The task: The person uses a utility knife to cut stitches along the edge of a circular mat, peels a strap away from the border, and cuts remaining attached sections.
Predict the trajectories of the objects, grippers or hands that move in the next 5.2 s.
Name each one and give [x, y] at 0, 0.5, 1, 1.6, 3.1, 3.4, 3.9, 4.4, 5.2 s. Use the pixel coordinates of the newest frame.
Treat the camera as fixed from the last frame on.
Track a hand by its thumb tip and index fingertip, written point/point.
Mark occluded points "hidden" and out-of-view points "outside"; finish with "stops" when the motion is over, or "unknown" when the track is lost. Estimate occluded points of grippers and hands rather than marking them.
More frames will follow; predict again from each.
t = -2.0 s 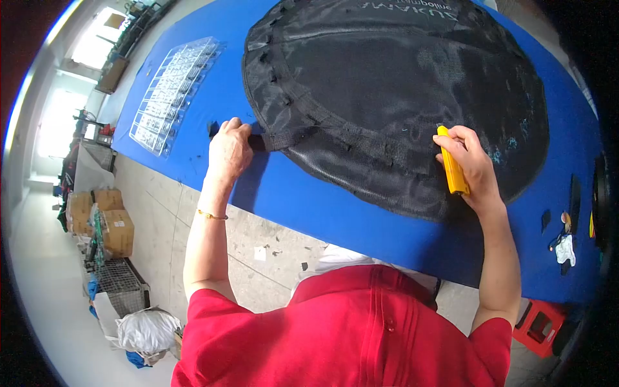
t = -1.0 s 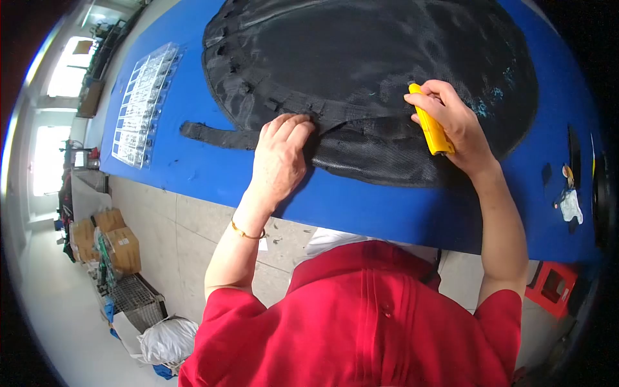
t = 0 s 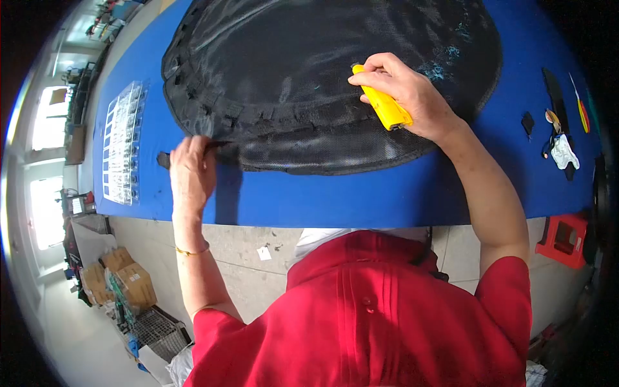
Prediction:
yellow utility knife: [380, 99] [381, 97] [408, 60] [429, 58] [427, 69] [423, 74] [421, 75] [423, 77] [429, 71]
black webbing strap: [266, 134] [254, 93] [236, 107] [288, 110] [288, 111] [270, 110] [266, 109] [271, 108] [291, 108]
left hand: [207, 149]/[207, 146] [145, 99]/[145, 94] [308, 75]/[306, 68] [364, 101]/[353, 106] [372, 105]/[358, 111] [371, 104]/[356, 113] [373, 104]/[357, 114] [373, 104]/[356, 113] [369, 104]/[352, 112]
right hand: [373, 100]/[356, 84] [373, 103]/[356, 82] [384, 61]/[380, 49] [404, 46]/[394, 51] [391, 86]/[392, 82] [390, 81]/[396, 80] [389, 83]/[394, 74] [390, 85]/[395, 80] [395, 80]/[388, 78]

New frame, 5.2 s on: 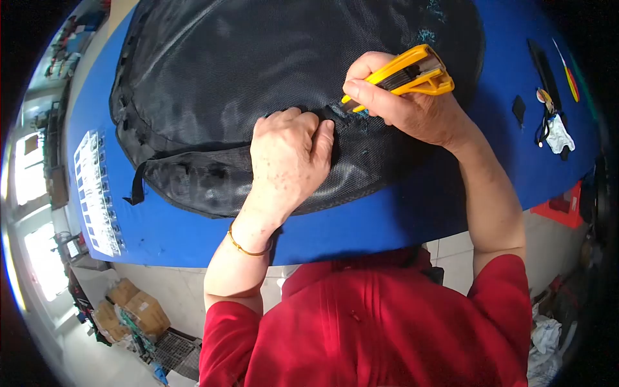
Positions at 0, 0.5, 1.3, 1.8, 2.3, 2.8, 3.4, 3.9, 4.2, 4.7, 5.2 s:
yellow utility knife: [401, 75] [405, 72] [412, 69] [388, 96] [351, 127] [319, 95] [374, 42] [382, 77] [389, 104] [379, 109] [377, 109]
black webbing strap: [237, 156] [237, 156] [240, 155] [223, 159] [228, 162] [228, 162] [228, 162] [235, 157] stops
left hand: [331, 124]/[311, 137] [330, 124]/[309, 138] [329, 124]/[311, 140] [306, 105]/[292, 110] [354, 150]/[340, 166] [343, 144]/[319, 151] [342, 131]/[315, 109] [333, 127]/[308, 134] [324, 131]/[309, 139] stops
right hand: [358, 94]/[349, 93] [362, 98]/[350, 100] [370, 102]/[355, 103] [344, 100]/[344, 73] [340, 119]/[328, 101] [341, 121]/[321, 87] [376, 57]/[373, 28] [383, 76]/[388, 77] [373, 110]/[399, 106] [365, 114]/[389, 108] [363, 114]/[384, 106]

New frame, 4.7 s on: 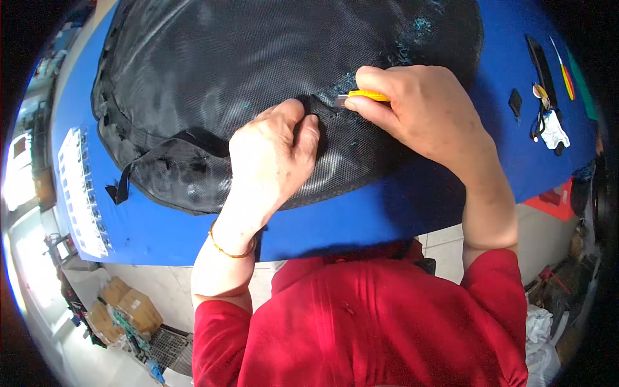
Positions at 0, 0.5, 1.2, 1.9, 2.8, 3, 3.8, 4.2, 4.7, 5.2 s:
right hand: [358, 102]/[383, 96] [355, 102]/[377, 94] [361, 105]/[381, 95] [354, 104]/[376, 94] [352, 100]/[375, 93] [354, 104]/[376, 95] [353, 105]/[374, 97] [359, 109]/[380, 99] [350, 99]/[371, 92] [357, 105]/[379, 95]

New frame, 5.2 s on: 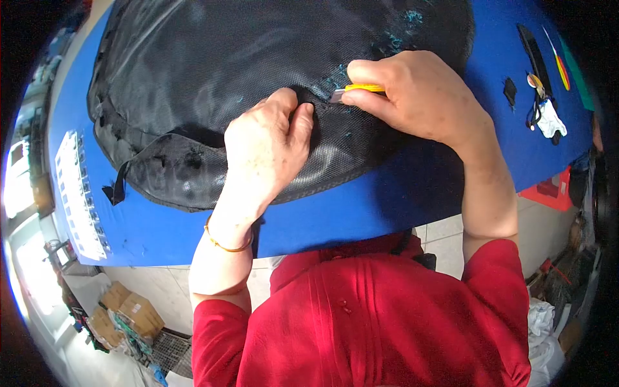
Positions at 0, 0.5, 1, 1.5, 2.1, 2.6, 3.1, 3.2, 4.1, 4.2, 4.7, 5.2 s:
yellow utility knife: [368, 89] [349, 85] [356, 90] [367, 93] [350, 82] [342, 83] [360, 90] [362, 90] [373, 88] [376, 78] [361, 87] [355, 91]
right hand: [350, 95]/[372, 85] [336, 91]/[355, 80] [342, 95]/[362, 87] [352, 100]/[369, 88] [335, 88]/[352, 76] [329, 90]/[347, 79] [345, 95]/[359, 83] [348, 96]/[362, 85] [359, 94]/[375, 82] [359, 88]/[375, 77] [346, 95]/[362, 80] [344, 99]/[360, 84]

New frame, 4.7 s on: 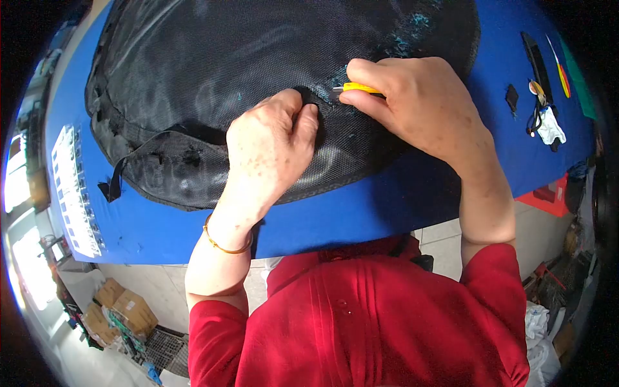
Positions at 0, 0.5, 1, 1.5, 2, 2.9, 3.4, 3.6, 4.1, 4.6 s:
yellow utility knife: [366, 89] [360, 92] [360, 95] [370, 99] [318, 69] [370, 64] [368, 55] [348, 72] [335, 87] [336, 92]
black webbing strap: [211, 143] [211, 143] [211, 144] [210, 144] [174, 150] stops
left hand: [312, 107]/[296, 123] [314, 108]/[296, 123] [313, 108]/[297, 122] [313, 108]/[297, 122] [276, 115]/[256, 123] [274, 119]/[252, 129] [274, 118]/[256, 124] [273, 118]/[257, 125] [269, 120]/[251, 132] [270, 120]/[253, 128]
right hand: [350, 96]/[367, 82] [348, 100]/[365, 85] [349, 101]/[365, 92] [360, 105]/[378, 95] [296, 62]/[303, 48] [355, 14]/[299, 30] [319, 39]/[306, 38] [299, 75]/[292, 59] [295, 96]/[289, 86] [295, 97]/[287, 86]

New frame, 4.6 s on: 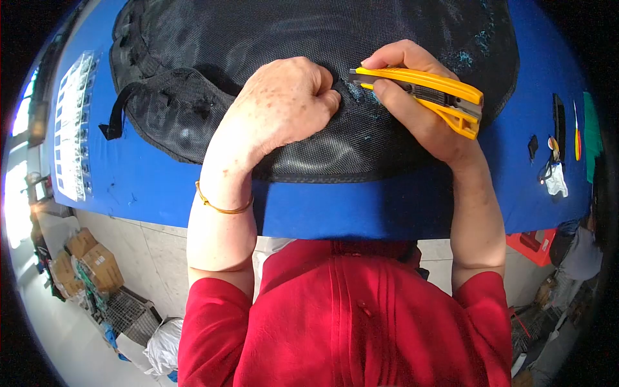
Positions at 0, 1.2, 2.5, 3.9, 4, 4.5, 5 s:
right hand: [381, 82]/[375, 70] [384, 96]/[377, 81] [375, 87]/[375, 76] [379, 95]/[382, 84] [380, 97]/[383, 86] [381, 103]/[385, 90] [387, 105]/[392, 94]

